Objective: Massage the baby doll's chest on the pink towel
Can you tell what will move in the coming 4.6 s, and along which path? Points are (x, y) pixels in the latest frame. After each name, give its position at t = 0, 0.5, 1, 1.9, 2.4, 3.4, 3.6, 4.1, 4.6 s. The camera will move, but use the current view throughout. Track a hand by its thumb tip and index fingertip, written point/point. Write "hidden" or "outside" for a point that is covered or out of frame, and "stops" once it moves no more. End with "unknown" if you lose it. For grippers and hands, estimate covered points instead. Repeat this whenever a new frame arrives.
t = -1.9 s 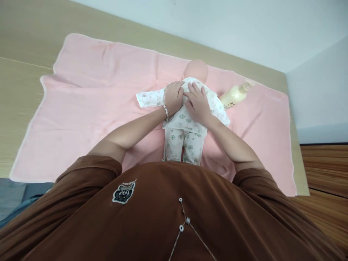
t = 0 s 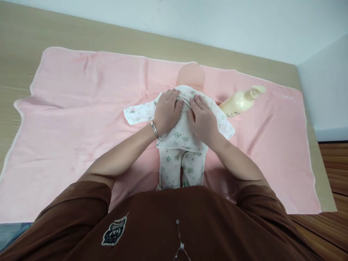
left hand: (182, 102)/(182, 92) (183, 97)/(183, 91) (183, 98)/(184, 92) (188, 102)/(182, 93) (187, 100)/(182, 98) (185, 102)/(186, 94) (185, 102)/(184, 93) (186, 100)/(185, 94) (187, 109)/(187, 96)
right hand: (190, 109)/(192, 98) (187, 115)/(192, 98) (185, 115)/(193, 98) (191, 100)/(198, 101) (189, 98)/(199, 99) (188, 113)/(197, 95) (189, 111)/(196, 96) (188, 115)/(195, 97) (191, 108)/(198, 95)

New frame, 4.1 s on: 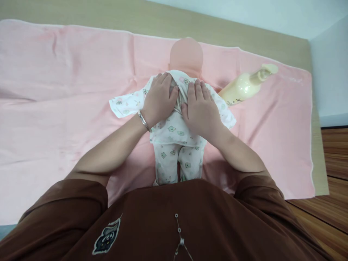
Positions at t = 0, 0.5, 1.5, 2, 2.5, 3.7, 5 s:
left hand: (181, 86)/(180, 79) (183, 98)/(183, 81) (183, 85)/(176, 83) (181, 87)/(175, 84) (182, 89)/(178, 85) (182, 85)/(179, 78) (183, 91)/(185, 86)
right hand: (184, 104)/(192, 82) (188, 97)/(195, 80) (187, 82)/(195, 86) (188, 82)/(195, 87) (188, 82)/(196, 87) (186, 96)/(190, 84) (186, 92)/(191, 83)

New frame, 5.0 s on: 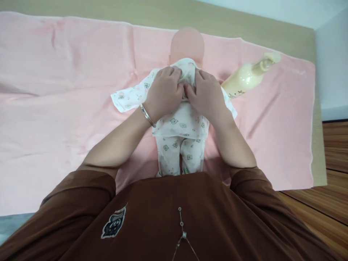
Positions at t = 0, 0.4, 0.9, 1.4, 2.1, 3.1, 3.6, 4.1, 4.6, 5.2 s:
left hand: (184, 82)/(186, 78) (184, 88)/(186, 78) (177, 75)/(181, 82) (181, 82)/(184, 79) (183, 81)/(184, 79) (183, 77)/(187, 79) (183, 84)/(185, 86) (182, 75)/(179, 74) (181, 74)/(176, 72) (181, 73)/(176, 70)
right hand: (187, 84)/(192, 75) (191, 79)/(193, 80) (186, 89)/(193, 81) (188, 86)/(189, 84) (188, 81)/(191, 80) (185, 88)/(190, 76) (191, 76)/(195, 79) (188, 79)/(191, 81) (186, 76)/(196, 79) (185, 75)/(197, 78)

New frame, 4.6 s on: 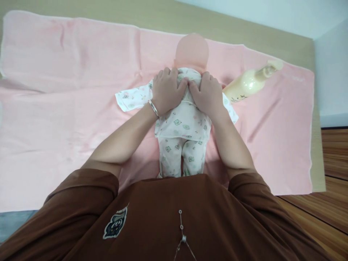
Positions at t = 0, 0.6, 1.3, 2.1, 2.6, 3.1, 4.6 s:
left hand: (186, 77)/(181, 76) (186, 76)/(180, 73) (188, 85)/(188, 83) (190, 92)/(192, 79) (188, 81)/(183, 77) (191, 91)/(193, 80) (186, 84)/(184, 79)
right hand: (191, 79)/(200, 82) (190, 79)/(201, 81) (192, 84)/(199, 83) (195, 85)/(200, 76) (194, 85)/(197, 79) (194, 79)/(198, 84) (193, 89)/(194, 83)

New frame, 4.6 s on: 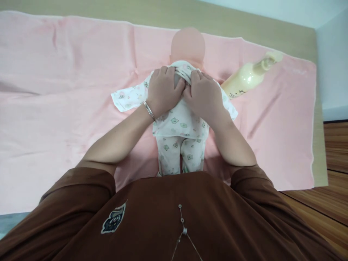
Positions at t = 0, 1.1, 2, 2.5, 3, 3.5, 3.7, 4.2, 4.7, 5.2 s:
left hand: (182, 80)/(180, 75) (183, 78)/(180, 80) (187, 79)/(179, 81) (185, 78)/(177, 77) (178, 76)/(177, 77) (174, 78)/(175, 74) (174, 77)/(176, 74) (172, 78)/(175, 74) (174, 86)/(176, 73) (171, 85)/(176, 75)
right hand: (189, 85)/(190, 79) (192, 85)/(190, 89) (192, 74)/(195, 82) (189, 73)/(195, 78) (189, 82)/(189, 72) (184, 95)/(182, 74) (189, 90)/(186, 63) (186, 94)/(185, 65) (189, 93)/(185, 70) (186, 94)/(179, 76)

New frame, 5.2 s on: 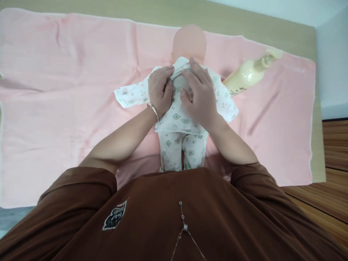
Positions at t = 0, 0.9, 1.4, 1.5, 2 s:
right hand: (188, 91)/(181, 73) (189, 89)/(190, 58) (188, 92)/(189, 62) (186, 94)/(184, 69) (179, 104)/(179, 81)

